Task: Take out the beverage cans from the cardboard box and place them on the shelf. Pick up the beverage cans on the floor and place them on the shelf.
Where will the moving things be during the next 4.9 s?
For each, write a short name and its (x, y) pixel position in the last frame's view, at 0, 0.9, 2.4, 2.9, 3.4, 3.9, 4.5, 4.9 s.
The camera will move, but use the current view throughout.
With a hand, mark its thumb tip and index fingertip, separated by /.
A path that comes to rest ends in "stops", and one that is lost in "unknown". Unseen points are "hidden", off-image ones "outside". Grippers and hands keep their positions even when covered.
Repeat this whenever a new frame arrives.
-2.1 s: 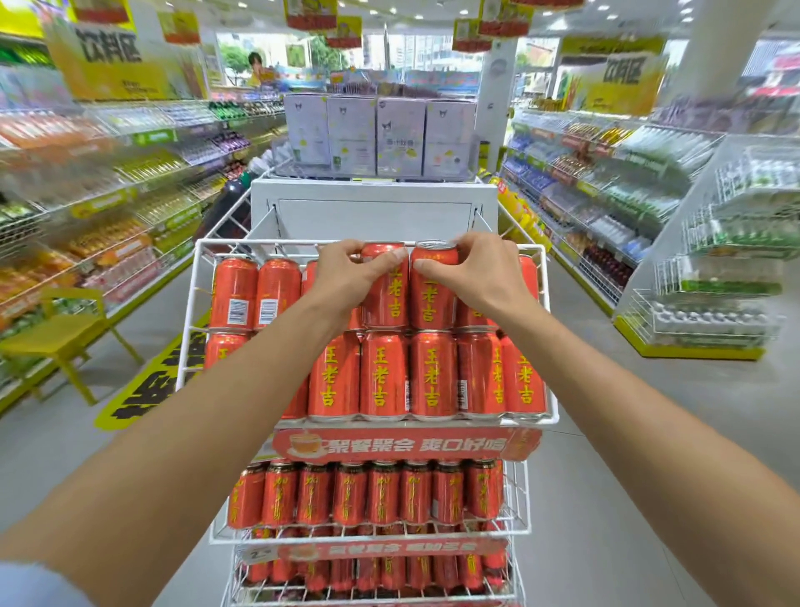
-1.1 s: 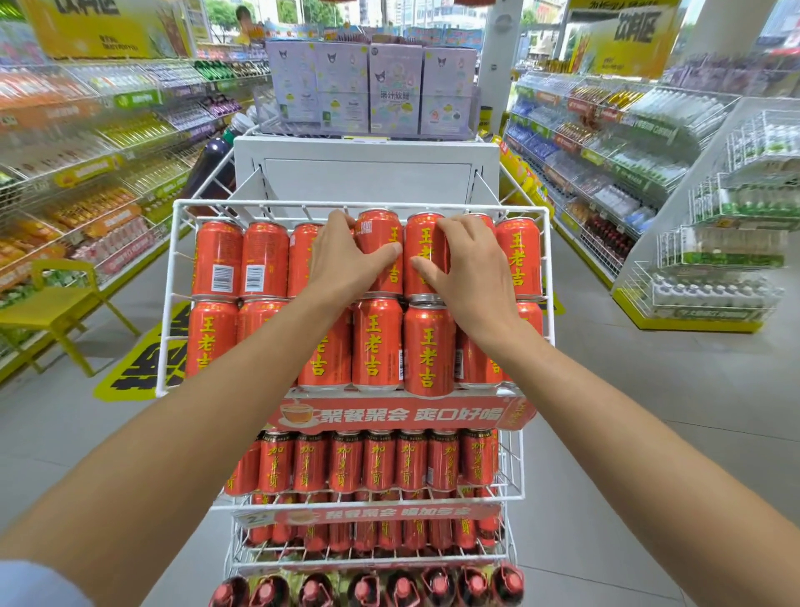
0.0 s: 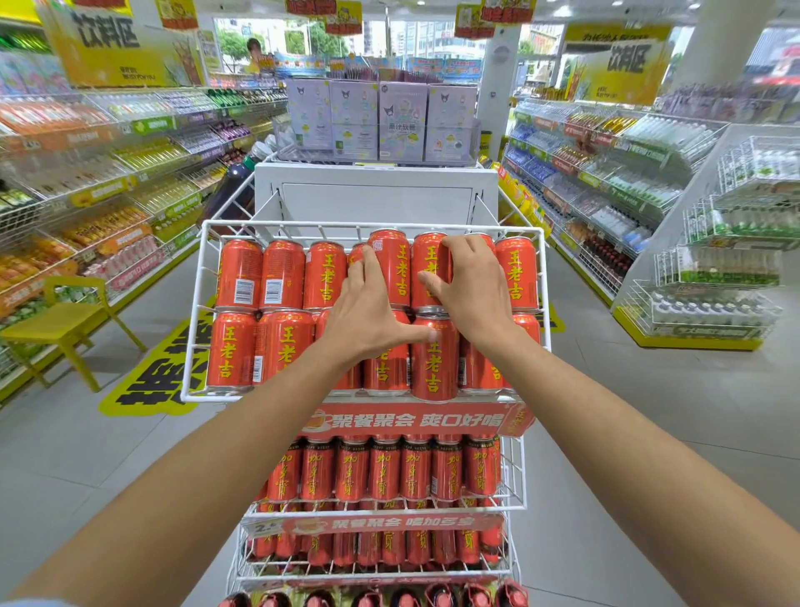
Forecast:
red herbal tea can: outside outside outside outside outside outside outside (422, 577)
left hand: (440, 333)/(364, 244) (445, 341)/(410, 333) outside outside outside outside outside/(438, 577) (345, 515)/(322, 467)
right hand: (424, 271)/(446, 246) (427, 269)/(448, 251) outside/(515, 591) outside outside outside (490, 603)/(502, 557) (361, 520)/(408, 488)

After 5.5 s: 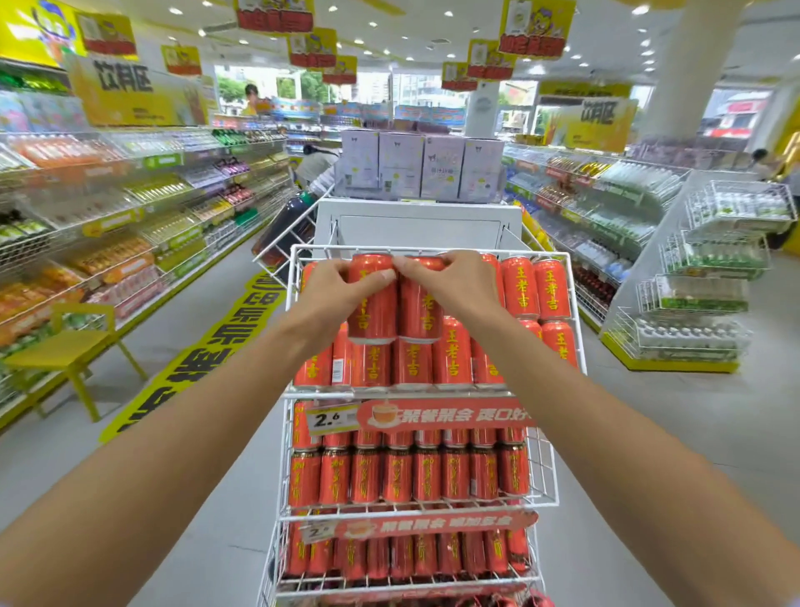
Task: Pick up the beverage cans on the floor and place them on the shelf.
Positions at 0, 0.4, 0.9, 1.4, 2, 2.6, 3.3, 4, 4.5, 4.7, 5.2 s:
red herbal tea can: (372, 298) (365, 274) (370, 282) stops
red herbal tea can: (420, 298) (412, 273) (410, 279) stops
left hand: (390, 277)/(384, 273) (388, 258)/(362, 250) (397, 263)/(362, 258) (394, 268)/(374, 270) (388, 293)/(365, 275) (387, 295)/(357, 283) (452, 380)/(438, 349) outside/(517, 576) outside outside outside
right hand: (392, 254)/(430, 277) (382, 236)/(424, 255) (384, 249)/(425, 266) (383, 253)/(423, 259) (386, 256)/(425, 256) (398, 276)/(421, 264) (490, 383)/(495, 346) (589, 589)/(589, 562) outside outside outside

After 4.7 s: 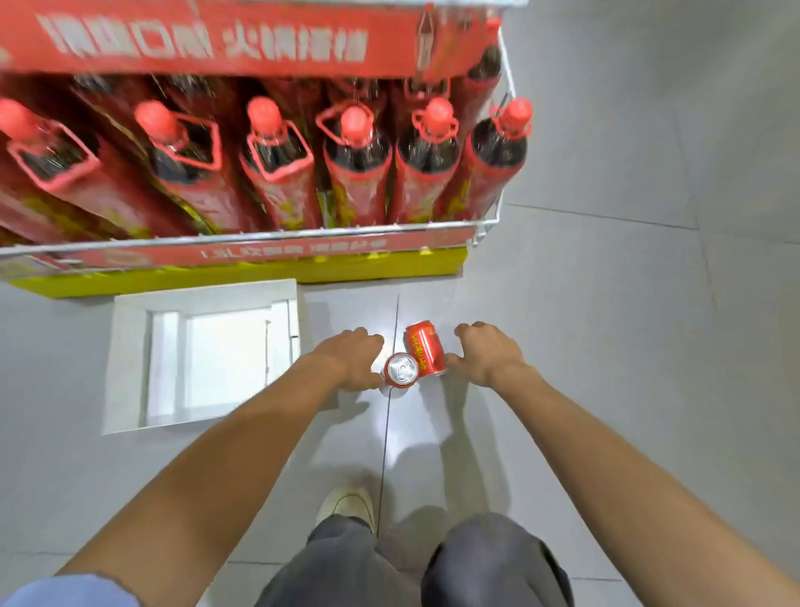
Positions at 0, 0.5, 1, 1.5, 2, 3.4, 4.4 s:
red herbal tea can: (400, 372) (404, 366) (333, 177) hidden hidden hidden hidden
red herbal tea can: (425, 348) (426, 346) (436, 241) hidden hidden hidden hidden
left hand: (383, 380)/(371, 352) (414, 381)/(412, 357) (387, 210)/(370, 211) unknown
right hand: (448, 357)/(461, 340) (409, 343)/(433, 329) (399, 231)/(437, 186) unknown

